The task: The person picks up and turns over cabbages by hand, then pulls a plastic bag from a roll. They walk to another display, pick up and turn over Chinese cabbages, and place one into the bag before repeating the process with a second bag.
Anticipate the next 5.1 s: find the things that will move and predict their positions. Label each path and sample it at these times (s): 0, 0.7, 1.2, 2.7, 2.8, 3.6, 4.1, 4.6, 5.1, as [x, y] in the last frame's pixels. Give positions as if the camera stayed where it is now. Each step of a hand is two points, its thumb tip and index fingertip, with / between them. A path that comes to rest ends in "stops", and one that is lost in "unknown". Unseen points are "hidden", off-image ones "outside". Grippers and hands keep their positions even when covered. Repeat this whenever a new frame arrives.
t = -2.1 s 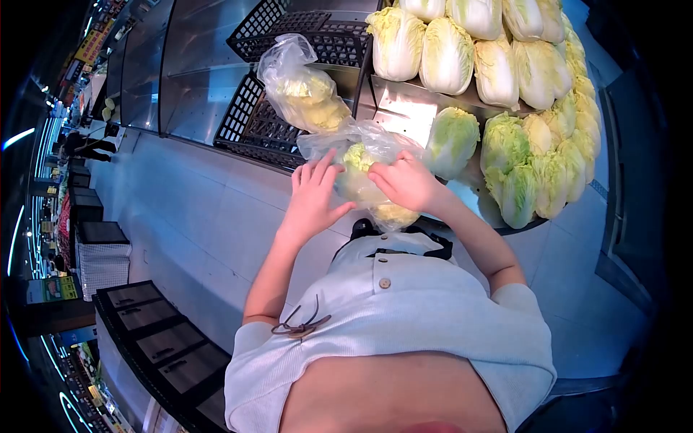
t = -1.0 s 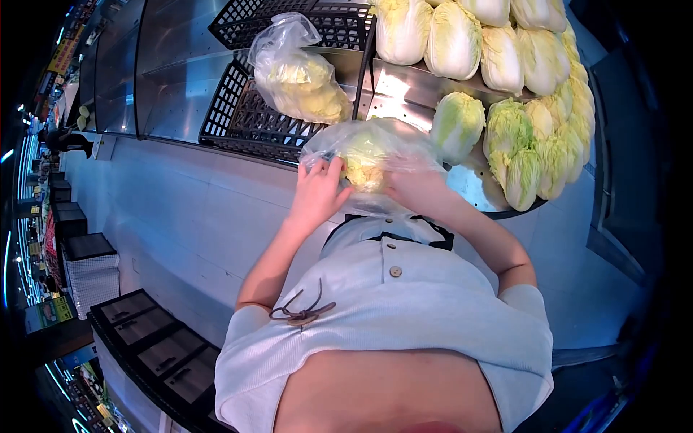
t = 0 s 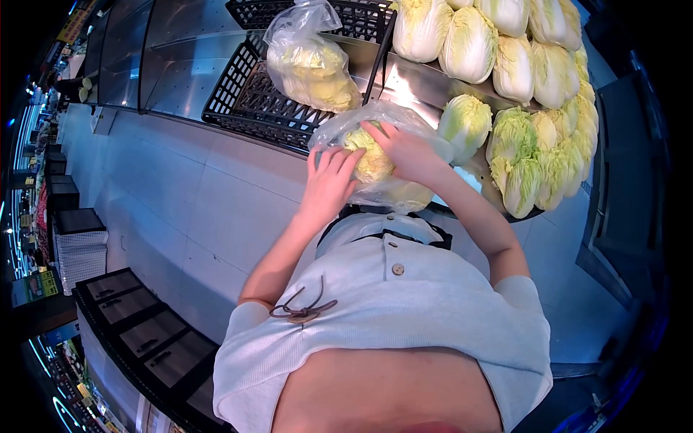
large yellow-green Chinese cabbage: [369, 157] [362, 159] [366, 152] [421, 98] [428, 91] [460, 130] [543, 190] [542, 185] [534, 189]
clear plastic bag: [379, 155] [379, 158] [381, 155] [444, 149] [445, 147] [413, 124] [393, 110] stops
left hand: [354, 183]/[363, 153] [360, 193]/[362, 184] [361, 175]/[352, 170] [419, 138]/[386, 66] [436, 145]/[397, 61] [400, 107]/[429, 25] [546, 187]/[530, 126] [559, 177]/[541, 145] [541, 169]/[518, 138]
right hand: [399, 170]/[369, 128] [373, 180]/[348, 143] [382, 168]/[372, 134] [427, 85]/[418, 66] [427, 79]/[421, 58] [523, 12]/[462, 7] [588, 137]/[550, 101] [568, 180]/[550, 156] [548, 219]/[533, 176]

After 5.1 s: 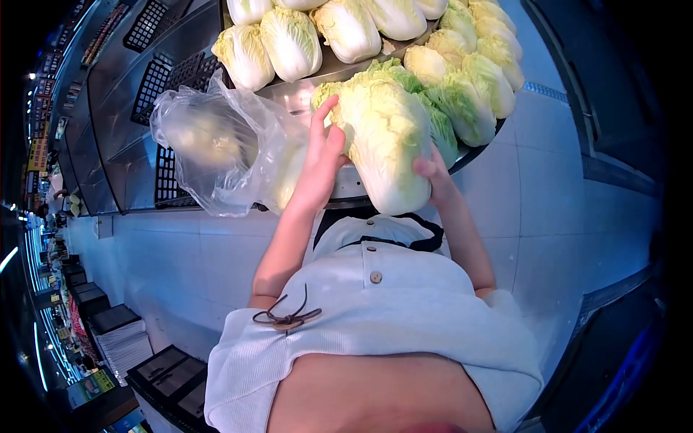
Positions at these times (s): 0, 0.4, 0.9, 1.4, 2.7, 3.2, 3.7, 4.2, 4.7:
large yellow-green Chinese cabbage: [379, 141] [369, 163] [386, 148] [440, 150] [463, 158] [378, 148] [391, 148] [400, 150] [399, 151]
light green Chinese cabbage: [333, 109] [333, 109] [333, 109] [339, 115] [354, 112] [344, 106] stops
left hand: [335, 123]/[335, 103] [329, 142]/[343, 129] [360, 125]/[359, 120] [358, 111]/[311, 93] [353, 109]/[312, 99] [343, 104]/[368, 109] [394, 129]/[387, 109] [404, 125]/[400, 114] [401, 123]/[401, 114]
right hand: [414, 163]/[396, 123] [375, 200]/[391, 131] [388, 172]/[406, 126] [480, 163]/[447, 140] [500, 180]/[475, 137] [387, 173]/[397, 123] [395, 170]/[410, 126] [398, 177]/[430, 147] [394, 186]/[422, 154]

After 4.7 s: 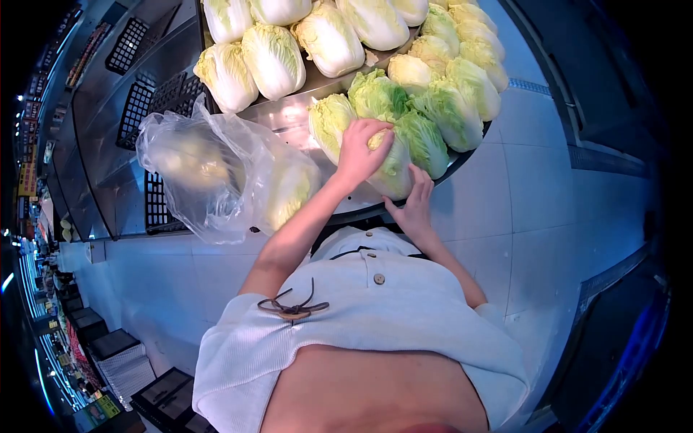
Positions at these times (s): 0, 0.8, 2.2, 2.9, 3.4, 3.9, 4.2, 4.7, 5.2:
large yellow-green Chinese cabbage: [389, 165] [374, 155] stops
clear plastic bag: [227, 175] [227, 175] [278, 194] [278, 186] [254, 198] [265, 210] [236, 216] [225, 230] [205, 229]
small pale Chinese cabbage: [289, 193] [289, 193] [287, 200] [274, 192] [258, 206] [253, 216] [230, 220] [215, 230] [192, 229]
left hand: [389, 136]/[389, 127] [335, 221]/[341, 213] [308, 174]/[300, 152] [287, 194]/[272, 163] [275, 215]/[256, 178] [267, 235]/[249, 192] [248, 237]/[221, 194] [215, 237]/[207, 206] [187, 239]/[175, 215]
right hand: [385, 199]/[411, 166] [386, 195]/[390, 188] [284, 198]/[290, 190] [313, 158]/[317, 154] [283, 171]/[266, 163] [319, 190]/[311, 186] [273, 190]/[264, 182] [272, 213]/[284, 208] [230, 219]/[225, 212]

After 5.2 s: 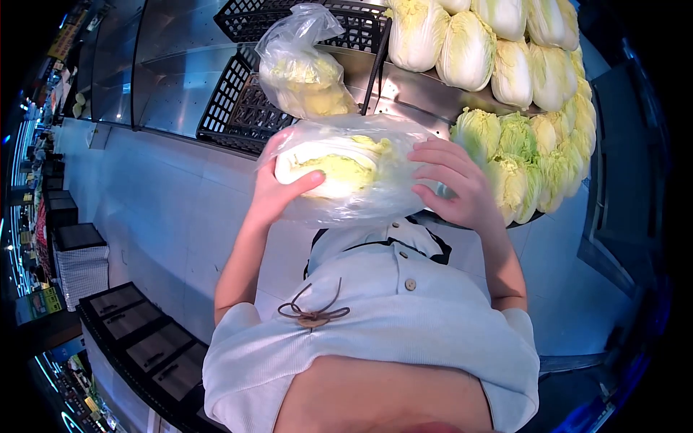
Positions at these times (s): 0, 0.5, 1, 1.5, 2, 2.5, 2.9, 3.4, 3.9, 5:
clear plastic bag: [349, 173] [216, 96] [229, 97] [219, 106] stops
small pale Chinese cabbage: [332, 166] [212, 100] [239, 98] [204, 108] stops
clear plastic bag: [303, 63] [303, 63] [290, 66] [260, 54] [292, 72] [277, 68] [288, 79] [285, 89] [286, 92] [304, 85]
large white-green Chinese cabbage: [301, 71] [301, 71] [301, 71] [301, 71] [301, 71] [301, 71] [281, 73] [281, 84] [284, 86] [294, 77]
left hand: [319, 175]/[299, 134] [217, 99]/[183, 114] [259, 110]/[220, 99] [272, 105]/[281, 106] [286, 88]/[274, 87] [270, 58]/[260, 60] [258, 86]/[257, 77] [259, 79]/[261, 79] [262, 65]/[277, 73] [274, 60]/[286, 62]
right hand: [418, 185]/[422, 176] [311, 163]/[302, 145] [291, 66]/[286, 30] [297, 127]/[294, 120] [308, 86]/[311, 77] [276, 76]/[282, 57] [268, 87]/[281, 44] [275, 103]/[282, 60] [275, 109]/[272, 63] [273, 89]/[285, 57]

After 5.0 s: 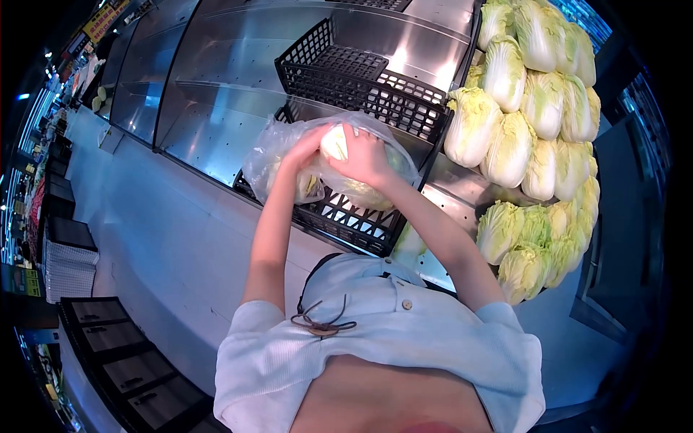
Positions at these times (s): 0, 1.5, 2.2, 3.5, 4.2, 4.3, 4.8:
clear plastic bag: [357, 160] [345, 154] [348, 125] stops
large white-green Chinese cabbage: [344, 146] [339, 123] [299, 90] [525, 232] [457, 246] [461, 240] [477, 225]
left hand: [328, 125]/[337, 128] [348, 122]/[329, 90] [244, 129]/[255, 73] [461, 245]/[468, 180] [478, 220]/[473, 208] [485, 215]/[479, 207] [496, 212]/[488, 198]
right hand: [330, 160]/[346, 127] [349, 135]/[365, 78] [400, 85]/outside [522, 220]/[493, 192] [463, 246]/[469, 208] [468, 238]/[478, 210] [449, 244]/[462, 247]

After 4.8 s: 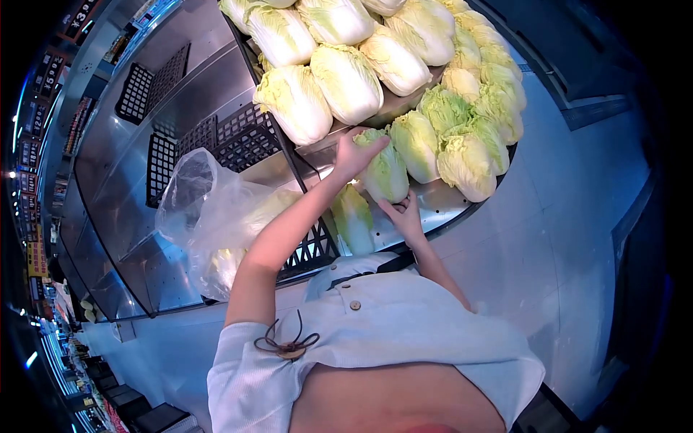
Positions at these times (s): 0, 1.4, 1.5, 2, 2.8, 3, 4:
clear plastic bag: [222, 206] [222, 206] [222, 206] [225, 202] [253, 210] [258, 214] [239, 234]
large white-green Chinese cabbage: [382, 168] [360, 165] stops
white-yellow Chinese cabbage: [273, 214] [273, 214] [273, 214] [273, 214] [262, 223] [262, 222] [221, 210]
left hand: [387, 141]/[373, 135] [375, 198]/[359, 172] [377, 219]/[369, 193] [208, 198]/[207, 195] [244, 230]/[241, 221] [243, 232]/[240, 216] [230, 267]/[200, 228]
right hand: [381, 201]/[400, 189] [388, 203]/[387, 205] [383, 210]/[378, 208] [206, 190]/[187, 187] [255, 226]/[238, 213] [257, 224]/[244, 209] [223, 223]/[203, 186]

